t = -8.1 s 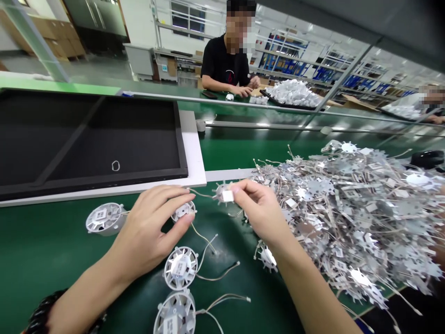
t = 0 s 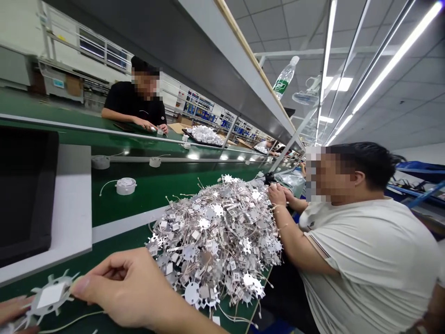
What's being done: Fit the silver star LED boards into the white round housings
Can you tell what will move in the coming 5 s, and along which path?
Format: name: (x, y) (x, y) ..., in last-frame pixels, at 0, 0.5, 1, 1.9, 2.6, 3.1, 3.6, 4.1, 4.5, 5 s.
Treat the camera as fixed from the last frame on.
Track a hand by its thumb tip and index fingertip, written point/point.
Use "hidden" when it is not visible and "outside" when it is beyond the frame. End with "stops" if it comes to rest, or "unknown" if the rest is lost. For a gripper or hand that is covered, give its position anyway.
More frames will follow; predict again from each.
silver star LED board: (51, 296) (43, 300) (67, 280) (64, 289) outside outside outside outside outside outside
right hand: (34, 310)/(73, 301) (22, 321)/(70, 304) (73, 279)/(84, 290) (86, 277)/(85, 296) (37, 325)/outside (47, 322)/(75, 327) (65, 309)/(71, 323) (79, 310)/(62, 329) (75, 317)/(72, 333) (48, 330)/outside

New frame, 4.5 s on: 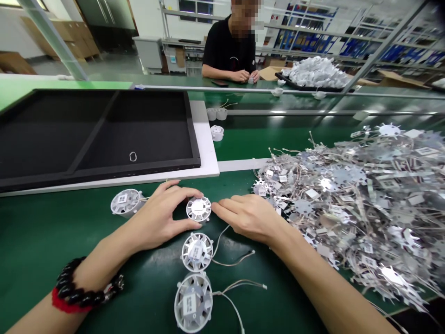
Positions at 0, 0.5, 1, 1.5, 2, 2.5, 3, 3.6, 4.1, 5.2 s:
white round housing: (198, 210) (194, 211) (189, 219) (185, 223) (188, 225) (188, 222) (185, 218) (189, 224) (190, 214) (189, 216)
silver star LED board: (199, 208) (195, 207) (183, 209) (179, 213) (185, 213) (186, 214) (181, 204) (186, 215) (190, 212) (187, 219)
left hand: (203, 223)/(201, 199) (201, 222)/(204, 198) (186, 236)/(192, 200) (182, 247)/(189, 203) (190, 250)/(191, 200) (193, 245)/(195, 202) (179, 232)/(185, 190) (192, 251)/(195, 202) (196, 233)/(200, 200) (189, 225)/(199, 217)
right hand: (222, 207)/(219, 214) (212, 206)/(209, 209) (222, 214)/(210, 221) (218, 223)/(205, 225) (213, 212)/(207, 217) (211, 205)/(208, 222) (221, 203)/(214, 205) (212, 210)/(211, 218) (211, 213)/(209, 223) (213, 206)/(216, 222)

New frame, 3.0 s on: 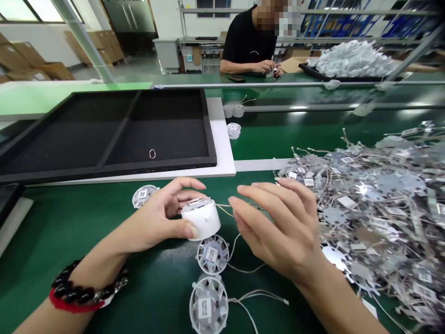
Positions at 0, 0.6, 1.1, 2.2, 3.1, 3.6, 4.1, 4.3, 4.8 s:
white round housing: (201, 218) (205, 225) (206, 215) (205, 216) (191, 202) (167, 204) (167, 204) (167, 204) (153, 202)
silver star LED board: (197, 204) (203, 215) (206, 213) (204, 220) (190, 199) (165, 201) (160, 201) (159, 201) (155, 201)
white round housing: (234, 131) (234, 131) (234, 131) (234, 131) (234, 131) (230, 125) (230, 114) (231, 116) (244, 136)
left hand: (196, 234)/(202, 189) (209, 254)/(212, 202) (212, 235)/(217, 201) (205, 226)/(217, 219) (192, 210)/(206, 197) (174, 215)/(180, 194) (182, 210)/(185, 198) (185, 210)/(184, 196) (164, 201)/(164, 198)
right hand: (240, 206)/(232, 207) (230, 212)/(228, 221) (228, 215)/(226, 226) (231, 208)/(234, 226) (253, 157)/(254, 159) (225, 130)/(223, 119) (223, 117)/(224, 111) (225, 120)/(226, 114) (237, 140)/(240, 130)

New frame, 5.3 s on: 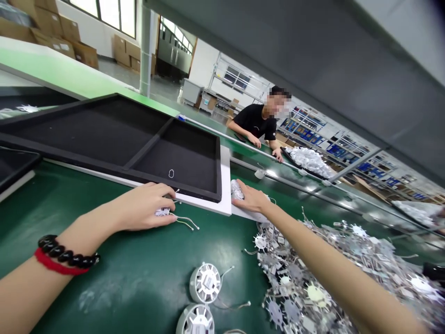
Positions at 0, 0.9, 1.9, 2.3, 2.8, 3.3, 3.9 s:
white round housing: (164, 212) (144, 222) stops
silver star LED board: (164, 211) (140, 206) stops
white round housing with LED board: (195, 321) (195, 321) (195, 321) (195, 321) (198, 329) outside outside
white round housing: (236, 190) (235, 186) (215, 234) (213, 243) stops
white round housing: hidden (247, 198) (207, 211) (202, 222) stops
white round housing: hidden (256, 200) (242, 220) (232, 233) stops
white round housing: hidden hidden (245, 193) (245, 193) (243, 200) (241, 207) (239, 213)
left hand: (174, 216)/(171, 213) (155, 170)/(158, 184) (177, 197)/(172, 207) (174, 209)/(162, 216) (175, 200)/(171, 208) (190, 217)/(183, 225) outside/(211, 325)
right hand: (232, 198)/(235, 186) (231, 191)/(231, 183) (220, 254)/(205, 226) (226, 207)/(221, 182) unknown

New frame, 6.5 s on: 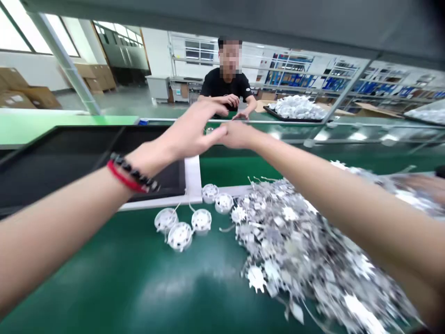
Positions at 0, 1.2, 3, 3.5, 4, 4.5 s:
white round housing: (224, 202) (183, 286) hidden (161, 289) stops
silver star LED board: (238, 214) (238, 214) (239, 222) (202, 254) (161, 278) (173, 267)
left hand: (222, 136)/(226, 123) (181, 305)/(194, 275) unknown
right hand: (214, 146)/(219, 142) (188, 317)/(179, 249) (232, 233)/(232, 237) (229, 226)/(229, 235) (201, 263)/(204, 275) (182, 267)/(193, 278)

